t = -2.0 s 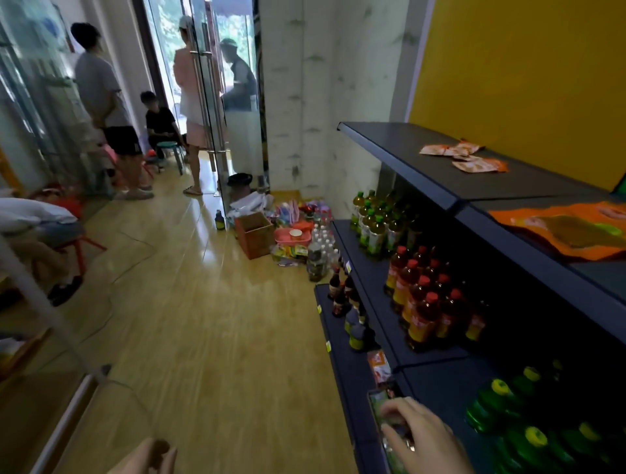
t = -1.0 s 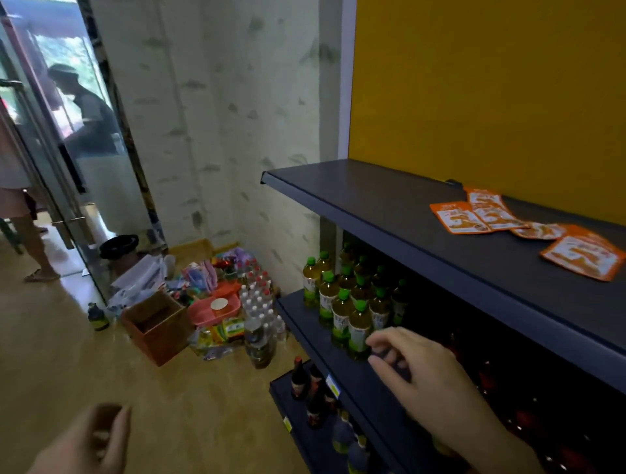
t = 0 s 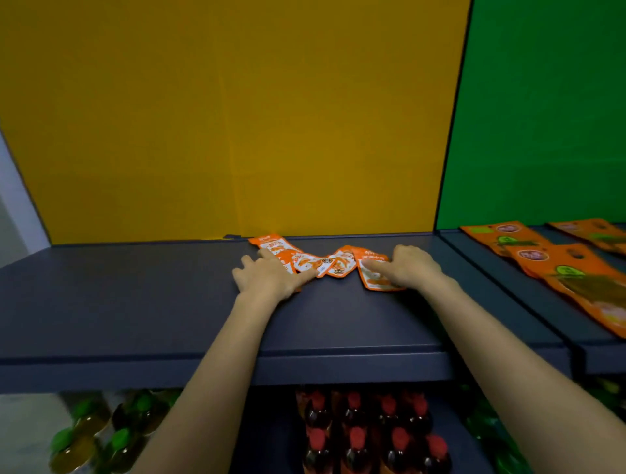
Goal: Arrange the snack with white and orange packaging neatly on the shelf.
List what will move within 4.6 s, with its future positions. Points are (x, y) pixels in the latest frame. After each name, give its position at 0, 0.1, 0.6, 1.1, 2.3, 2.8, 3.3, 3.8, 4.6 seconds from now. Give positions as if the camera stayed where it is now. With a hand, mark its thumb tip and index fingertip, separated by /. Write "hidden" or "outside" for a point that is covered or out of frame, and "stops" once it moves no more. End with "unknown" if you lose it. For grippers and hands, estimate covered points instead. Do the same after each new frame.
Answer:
orange and white snack packet: (377, 275) (375, 272) (382, 261) (354, 252) (396, 222) (337, 239) (336, 244) (355, 242) (528, 259)
orange and white snack packet: (341, 262) (341, 262) (341, 262) (341, 262) (365, 239) (333, 263) (326, 267) (350, 272) (501, 328)
orange and white snack packet: (272, 245) (272, 243) (266, 247) (264, 244) (232, 243) (270, 260) (282, 250) (309, 245) (465, 276)
orange and white snack packet: (286, 266) (287, 267) (266, 282) (278, 265) (259, 240) (277, 251) (295, 262) (314, 273) (446, 311)
orange and white snack packet: (311, 263) (311, 263) (311, 263) (311, 263) (311, 263) (311, 263) (306, 242) (324, 233) (463, 353)
left hand: (316, 268)/(259, 250) (315, 273)/(259, 246) (299, 249)/(259, 254) (277, 236)/(240, 241) (246, 228)/(242, 232) (282, 245)/(263, 245) (287, 237)/(285, 235) (314, 237)/(319, 238) (500, 299)/(484, 269)
right hand: (363, 260)/(396, 258) (360, 266)/(395, 255) (370, 257)/(390, 256) (345, 246)/(370, 240) (385, 218)/(406, 210) (328, 242)/(332, 237) (326, 244)/(332, 241) (342, 238)/(347, 238) (510, 247)/(509, 247)

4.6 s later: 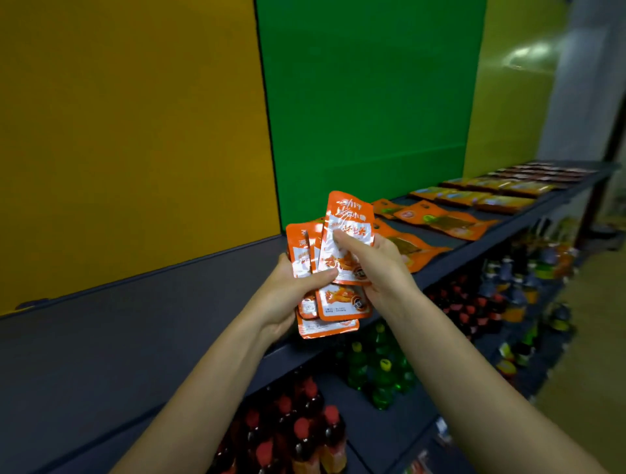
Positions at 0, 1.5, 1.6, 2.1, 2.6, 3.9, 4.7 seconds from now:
orange and white snack packet: (346, 237) outside outside outside outside (566, 164) hidden
orange and white snack packet: (341, 296) outside outside outside outside (594, 146) (591, 150)
orange and white snack packet: (313, 264) (593, 259) (598, 252) (622, 225) outside (587, 144) (588, 147)
orange and white snack packet: (305, 298) (619, 289) (625, 281) outside outside (596, 160) (596, 162)
left hand: (337, 274)/(322, 254) outside/(611, 254) outside/(619, 247) outside outside (593, 145)/(581, 144) (588, 145)/(587, 146)
right hand: (333, 232)/(333, 232) outside outside outside outside (561, 161)/(556, 165) (587, 145)/(591, 151)

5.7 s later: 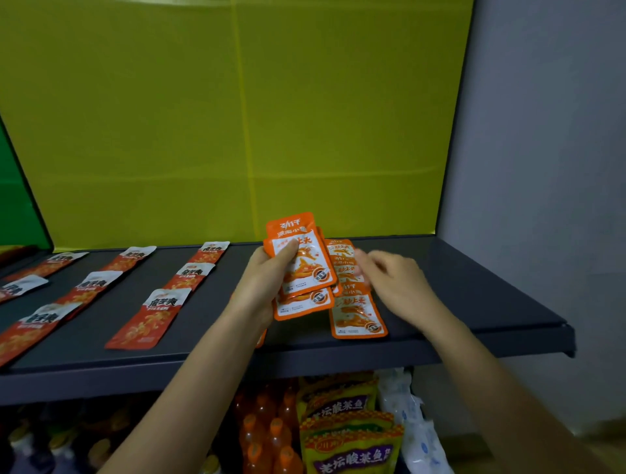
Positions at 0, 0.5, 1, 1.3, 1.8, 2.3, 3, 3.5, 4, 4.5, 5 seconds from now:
orange and white snack packet: (301, 254) (382, 231) (416, 254) (404, 247) stops
orange and white snack packet: (303, 301) (364, 270) (354, 236) (353, 240) (384, 242) (440, 236) (432, 269) stops
orange and white snack packet: hidden hidden (369, 246) (369, 255) (377, 249) (386, 244) (417, 296) (441, 309) (443, 304) stops
left hand: (302, 240)/(307, 248) (352, 233)/(364, 236) (345, 226)/(353, 228) (349, 229)/(356, 233) (379, 229)/(387, 233) (390, 231)/(397, 230) (433, 277)/(424, 273) (455, 282)/(431, 268) (426, 258)/(403, 252) (416, 254)/(399, 256) (416, 248)/(407, 259)
right hand: (355, 247)/(356, 276) (380, 230)/(378, 235) (420, 244)/(425, 258) (414, 237)/(426, 240) (401, 218)/(405, 243) (447, 226)/(450, 233) (434, 258)/(447, 265) (444, 266)/(444, 258) (446, 264)/(444, 257) (446, 250)/(440, 244) (450, 250)/(440, 247)

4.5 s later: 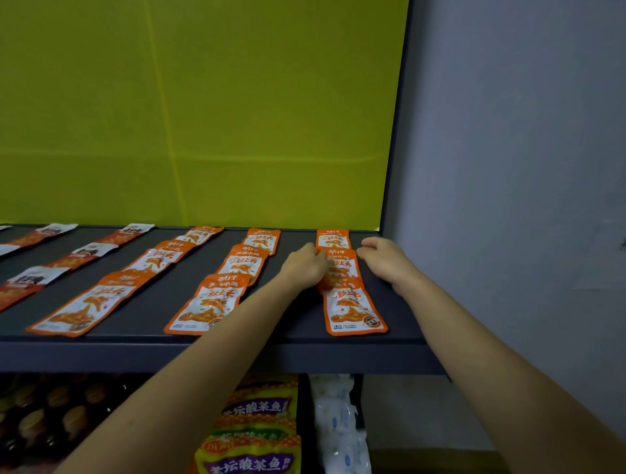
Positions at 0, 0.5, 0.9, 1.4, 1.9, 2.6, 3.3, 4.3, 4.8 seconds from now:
left hand: (323, 248)/(314, 251) (323, 242)/(318, 254) (343, 290)/(331, 278) (297, 246)/(295, 231) (221, 242)/(228, 243) (218, 251)/(225, 257) (224, 275)/(222, 259) (139, 238)/(151, 242) (148, 240)/(158, 244)
right hand: (358, 247)/(361, 240) (355, 246)/(355, 243) (356, 293)/(354, 271) (354, 267)/(359, 245) (271, 249)/(284, 241) (252, 256)/(272, 242) (243, 278)/(252, 256) (175, 246)/(171, 254) (180, 244)/(194, 239)

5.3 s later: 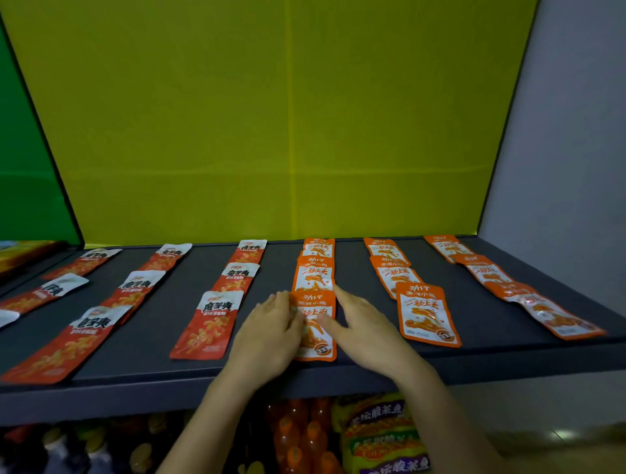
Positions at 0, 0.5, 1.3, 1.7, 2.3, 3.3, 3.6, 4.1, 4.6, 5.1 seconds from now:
orange and white snack packet: (426, 315) (426, 315) (421, 313) (413, 288) stops
red snack packet with white top: (44, 294) (44, 294) (44, 294) (44, 294) (44, 294) (44, 294) (44, 294) (44, 294) (44, 294) (25, 292)
left hand: (302, 305)/(292, 295) (313, 302)/(295, 280) (440, 344)/(426, 344) (401, 309)/(389, 303) (202, 298)/(203, 293) (79, 298)/(97, 279) outside/(62, 315) outside/(74, 301) outside outside/(3, 293)
right hand: (313, 307)/(316, 293) (329, 298)/(334, 275) (435, 309)/(431, 278) (425, 283)/(417, 260) (228, 302)/(238, 287) (151, 301)/(160, 276) (67, 333)/(100, 304) (64, 337)/(102, 300) outside/(22, 279) outside/(21, 303)

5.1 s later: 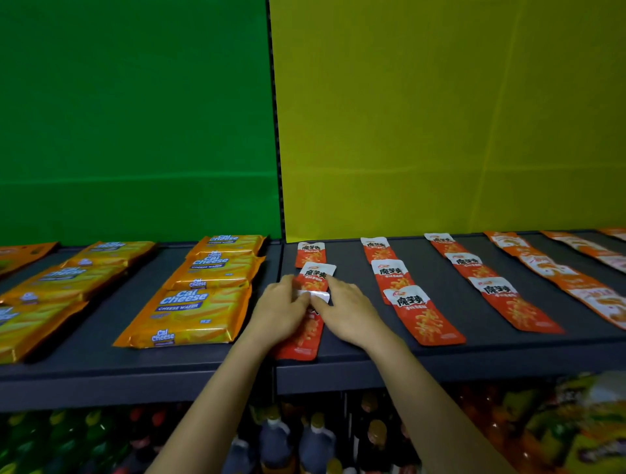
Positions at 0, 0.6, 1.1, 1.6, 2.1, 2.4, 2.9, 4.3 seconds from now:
red snack packet with white top: (303, 327) (308, 326) (313, 322) (316, 321) stops
left hand: (307, 287)/(297, 277) (298, 283)/(286, 266) (308, 310)/(295, 281) (309, 295)/(292, 278) (315, 294)/(300, 277) (316, 294)/(303, 279) (309, 279)/(299, 258) (167, 271)/(177, 264)
right hand: (310, 291)/(316, 285) (331, 283)/(334, 270) (318, 311)/(324, 278) (315, 305)/(319, 282) (315, 290)/(321, 271) (316, 287)/(318, 271) (326, 274)/(330, 257) (219, 268)/(229, 263)

